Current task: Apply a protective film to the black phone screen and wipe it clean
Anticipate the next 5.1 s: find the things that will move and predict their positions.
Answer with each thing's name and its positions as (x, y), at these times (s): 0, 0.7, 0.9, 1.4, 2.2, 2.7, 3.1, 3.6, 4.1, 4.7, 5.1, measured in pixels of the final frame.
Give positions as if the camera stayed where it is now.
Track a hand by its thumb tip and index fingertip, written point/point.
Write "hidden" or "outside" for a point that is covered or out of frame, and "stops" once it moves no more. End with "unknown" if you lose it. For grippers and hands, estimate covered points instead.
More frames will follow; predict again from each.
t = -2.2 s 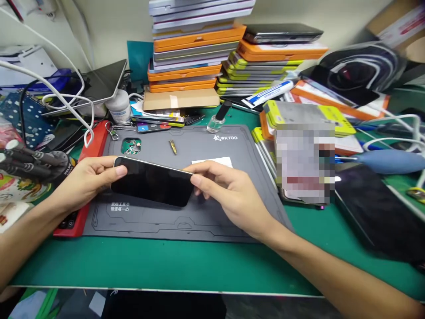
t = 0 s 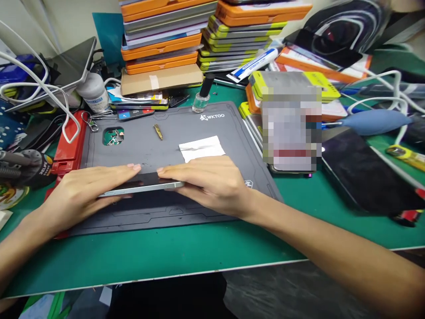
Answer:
black smartphone: (141, 184) (132, 187) (133, 186) (135, 187) (146, 166) (145, 169) (141, 175) (127, 174) stops
white cleaning wipe: (202, 149) (202, 149) (202, 149) (202, 149) (202, 149) (202, 149) (202, 149) (202, 149) (202, 149) (202, 149) (186, 155)
left hand: (124, 197)/(141, 174) (126, 200)/(135, 183) (126, 198)/(132, 181) (126, 199)/(133, 182) (134, 199)/(147, 169) (109, 188)/(145, 175) (113, 199)/(147, 184) (193, 276)/(170, 264) (179, 243)/(164, 245) (179, 239)/(163, 241) (183, 242)/(166, 240)
right hand: (170, 185)/(157, 184) (168, 184)/(161, 182) (164, 184)/(167, 180) (165, 187)/(168, 183) (165, 187)/(165, 173) (157, 192)/(142, 157) (157, 193)/(144, 164) (172, 191)/(146, 171) (235, 282)/(213, 259) (230, 215)/(211, 191) (190, 153)/(181, 149)

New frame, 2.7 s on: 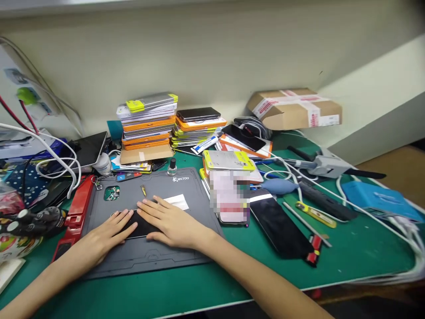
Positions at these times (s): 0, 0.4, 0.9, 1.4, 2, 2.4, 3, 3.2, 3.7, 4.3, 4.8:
black smartphone: (138, 223) (135, 228) (125, 227) stops
white cleaning wipe: (177, 202) (177, 202) (177, 202) (177, 202) (177, 202) (168, 210) (151, 223) (149, 210) (148, 219) (142, 236) (134, 214)
left hand: (111, 236)/(138, 227) (114, 246)/(139, 234) (168, 316)/(153, 307) (161, 287)/(150, 290) (161, 283)/(149, 286) (165, 287)/(152, 286) (167, 288)/(160, 275) (166, 287)/(167, 271) (166, 290)/(170, 273) (164, 289)/(170, 273) (162, 283)/(167, 268)
right hand: (145, 241)/(137, 213) (146, 241)/(138, 217) (157, 240)/(139, 224) outside/(180, 298) (195, 262)/(176, 243) (169, 210)/(164, 206) (147, 252)/(146, 220) (147, 235)/(144, 209) (149, 243)/(142, 219) (144, 260)/(134, 235) (131, 238)/(128, 216)

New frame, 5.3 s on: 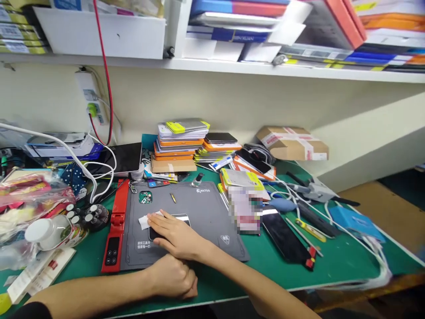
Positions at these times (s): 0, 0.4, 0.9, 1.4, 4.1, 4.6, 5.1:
white cleaning wipe: (149, 220) (151, 236) (170, 221) (178, 227) (189, 231) (187, 229) (170, 220)
left hand: (194, 280)/(184, 277) (195, 284)/(184, 285) (197, 288)/(185, 290) (192, 287)/(185, 291) unknown
right hand: (153, 243)/(145, 222) (160, 255)/(148, 239) (182, 228)/(169, 222) (184, 234)/(176, 231) (196, 242)/(185, 232) (190, 243)/(181, 228) (172, 238)/(165, 221)

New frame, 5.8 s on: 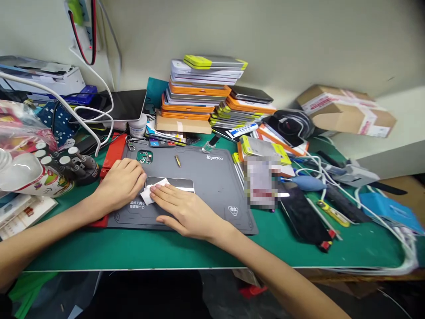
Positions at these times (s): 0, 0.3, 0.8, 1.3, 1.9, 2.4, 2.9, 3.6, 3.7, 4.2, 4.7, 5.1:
black smartphone: (169, 189) (169, 189) (169, 189) (169, 189) (176, 187) (180, 183) (183, 180) (169, 176) (169, 177) (169, 179) (166, 182) (168, 189)
white cleaning wipe: (153, 191) (178, 198) (153, 196) (180, 180) (205, 176) (211, 175) stops
left hand: (145, 175)/(141, 179) (144, 174)/(141, 178) (144, 177)/(144, 180) (156, 202)/(156, 178) (162, 203)/(170, 177) (167, 190)/(177, 173) (170, 191)/(176, 166) (168, 179)/(170, 168) (167, 179)/(169, 169) (167, 179)/(169, 170) (163, 176)/(165, 169) (164, 182)/(166, 174)
right hand: (156, 220)/(149, 195) (184, 217)/(174, 200) (154, 221)/(149, 200) (189, 180)/(180, 181) (208, 167)/(199, 167) (203, 164)/(191, 167) (202, 173)/(189, 168) (195, 166)/(197, 161) (194, 166)/(194, 166) (192, 167)/(192, 168) (195, 171)/(192, 173) (193, 176)/(192, 176)

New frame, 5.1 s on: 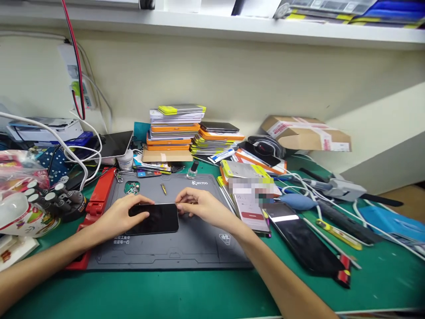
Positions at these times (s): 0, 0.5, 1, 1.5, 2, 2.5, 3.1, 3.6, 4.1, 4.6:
black smartphone: (153, 219) (160, 217) stops
left hand: (149, 211)/(152, 204) (150, 213)/(158, 211) (155, 225)/(162, 219) (157, 230)/(163, 223) (158, 230)/(162, 217) stops
right hand: (176, 204)/(176, 204) (178, 222)/(173, 220) (188, 228)/(173, 230) (186, 226)/(168, 212) (187, 223)/(175, 205) (187, 215)/(176, 200) (181, 221)/(174, 207) (182, 223)/(176, 208) (185, 223)/(175, 206) (183, 220)/(175, 202)

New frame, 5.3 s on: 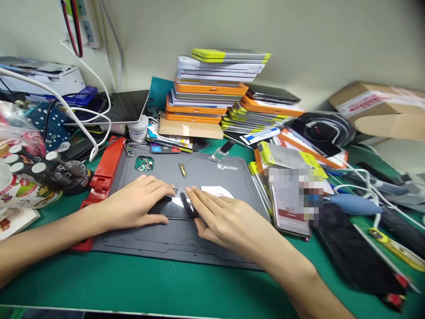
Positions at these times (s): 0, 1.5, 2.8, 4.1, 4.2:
black smartphone: (169, 205) (174, 202) stops
clear protective film: (174, 202) (178, 199) (182, 197) (179, 198) (179, 196)
left hand: (169, 223)/(173, 198) (168, 214)/(179, 187) (173, 215)/(178, 189) (172, 215)/(179, 188) (167, 217)/(178, 183)
right hand: (203, 211)/(189, 190) (204, 209)/(193, 185) (202, 211)/(193, 176) stops

